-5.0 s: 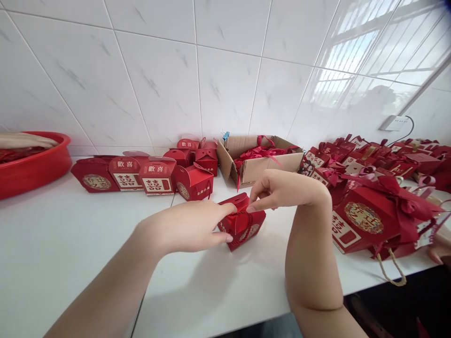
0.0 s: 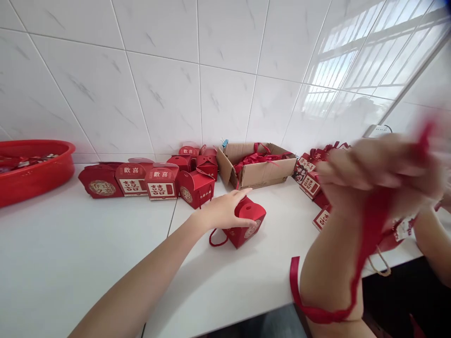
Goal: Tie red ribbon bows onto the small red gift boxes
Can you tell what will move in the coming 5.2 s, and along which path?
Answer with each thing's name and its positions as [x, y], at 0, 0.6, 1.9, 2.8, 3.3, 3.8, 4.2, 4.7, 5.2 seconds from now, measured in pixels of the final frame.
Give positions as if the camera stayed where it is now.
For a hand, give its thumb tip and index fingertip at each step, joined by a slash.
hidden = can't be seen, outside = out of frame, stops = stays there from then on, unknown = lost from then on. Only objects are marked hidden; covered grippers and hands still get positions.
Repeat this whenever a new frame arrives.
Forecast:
small red gift box with cord handle: [245, 223] [241, 217] [242, 223] [248, 240] [249, 243] [245, 242] stops
red satin ribbon: [361, 258] [271, 261] [268, 266] [265, 267] [268, 274] [252, 212] [252, 210] [250, 221] [235, 225]
left hand: [257, 223]/[251, 190] [234, 217]/[230, 197] [236, 222]/[237, 209] [235, 213]/[236, 207] [242, 200]/[235, 213] [225, 132]/[227, 143] [217, 115]/[208, 130] [179, 125]/[183, 142] [177, 138]/[151, 114]
right hand: [364, 137]/[351, 170] [265, 199]/[279, 208] [252, 210]/[250, 210] [248, 212]/[243, 215] [250, 210]/[247, 212] [267, 231]/[250, 205] [315, 237]/[322, 261] [338, 215]/[326, 218] [283, 161]/[287, 177]

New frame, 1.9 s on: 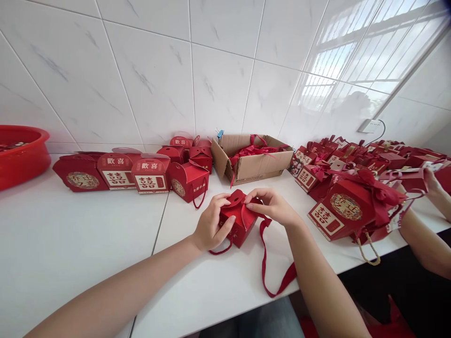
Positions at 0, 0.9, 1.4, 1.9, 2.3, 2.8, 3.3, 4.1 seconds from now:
small red gift box with cord handle: [237, 219] [244, 236] [246, 240] [240, 238] [236, 224] stops
red satin ribbon: [265, 263] [261, 264] [265, 272] [250, 207] [251, 206] [247, 218] [231, 224] [248, 198]
left hand: [231, 218]/[232, 204] [230, 209]/[231, 202] [238, 195]/[230, 208] [220, 116]/[221, 129] [209, 90]/[198, 108] [161, 100]/[166, 123] [157, 116]/[118, 78] [205, 104]/[195, 94]
right hand: [248, 205]/[246, 205] [245, 207]/[239, 210] [246, 205]/[243, 207] [264, 227]/[245, 200] [314, 233]/[320, 257] [338, 210]/[325, 213] [286, 150]/[288, 169] [286, 130]/[283, 139]

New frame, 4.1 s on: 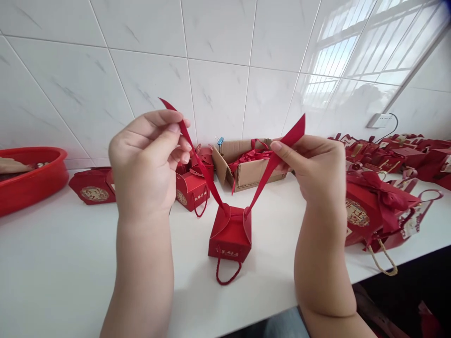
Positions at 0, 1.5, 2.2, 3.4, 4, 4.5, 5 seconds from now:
red satin ribbon: [237, 214] [229, 218] [230, 216] [251, 181] [242, 163] [230, 185] [231, 171]
left hand: [189, 127]/[176, 121] [199, 120]/[192, 119] [213, 123]/[208, 122] [254, 152]/[238, 141] [241, 168]/[240, 167] [229, 176]/[227, 187] [231, 161]/[234, 167]
right hand: [273, 142]/[273, 150] [269, 129]/[264, 137] [269, 128]/[264, 130] [251, 140]/[239, 169] [248, 137]/[241, 158] [232, 185]/[241, 199] [238, 171]/[257, 182]

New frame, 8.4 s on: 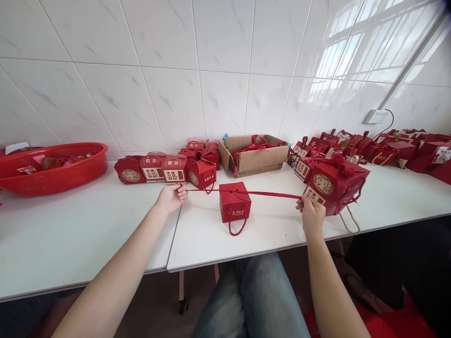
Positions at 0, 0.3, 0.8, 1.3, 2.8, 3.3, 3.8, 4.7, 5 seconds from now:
left hand: [184, 186]/[178, 186] [194, 187]/[192, 185] [231, 185]/[225, 187] [238, 197]/[225, 193] [235, 180]/[228, 184] [233, 181]/[233, 182] [240, 178]/[234, 180] [223, 182]/[231, 186] [233, 178]/[247, 172]
right hand: [303, 195]/[298, 204] [292, 194]/[292, 208] [248, 181]/[255, 187] [245, 190]/[252, 199] [242, 182]/[245, 186] [236, 184]/[235, 187] [236, 184]/[235, 187] [236, 188]/[232, 190] [233, 190]/[236, 197]

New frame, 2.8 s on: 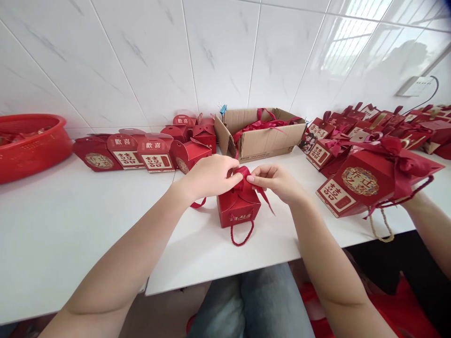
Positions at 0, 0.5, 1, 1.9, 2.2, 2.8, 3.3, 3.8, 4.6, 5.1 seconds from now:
red satin ribbon: [245, 181] [243, 181] [240, 181] [236, 184] [243, 188] [238, 180] [238, 179] [238, 183] [236, 183] [231, 187]
left hand: [238, 174]/[227, 180] [235, 176]/[234, 176] [245, 173]/[235, 174] [220, 179]/[232, 183] [235, 173]/[256, 164] [215, 165]/[206, 161] [220, 141]/[206, 139] [238, 172]/[231, 172] [234, 183]/[231, 179] [232, 187]/[232, 185]
right hand: [248, 178]/[251, 182] [240, 181]/[237, 184] [239, 181]/[237, 183] [238, 185]/[233, 186] [234, 190]/[239, 199] [234, 184]/[236, 195] [234, 184]/[236, 196] [234, 184]/[238, 197] [236, 182]/[238, 180] [230, 193]/[230, 186]

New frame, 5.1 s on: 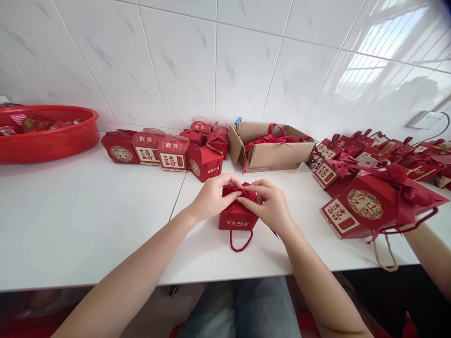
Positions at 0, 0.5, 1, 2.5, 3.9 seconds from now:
red satin ribbon: [240, 192] [241, 189] [240, 190] [239, 199] [226, 203]
left hand: [242, 192]/[242, 190] [238, 190]/[240, 191] [238, 188]/[238, 186] [232, 193]/[238, 193] [228, 186]/[231, 184]
right hand: [239, 197]/[239, 191] [242, 194]/[241, 195] [242, 192]/[237, 201] [260, 198]/[266, 207] [250, 201]/[230, 208]

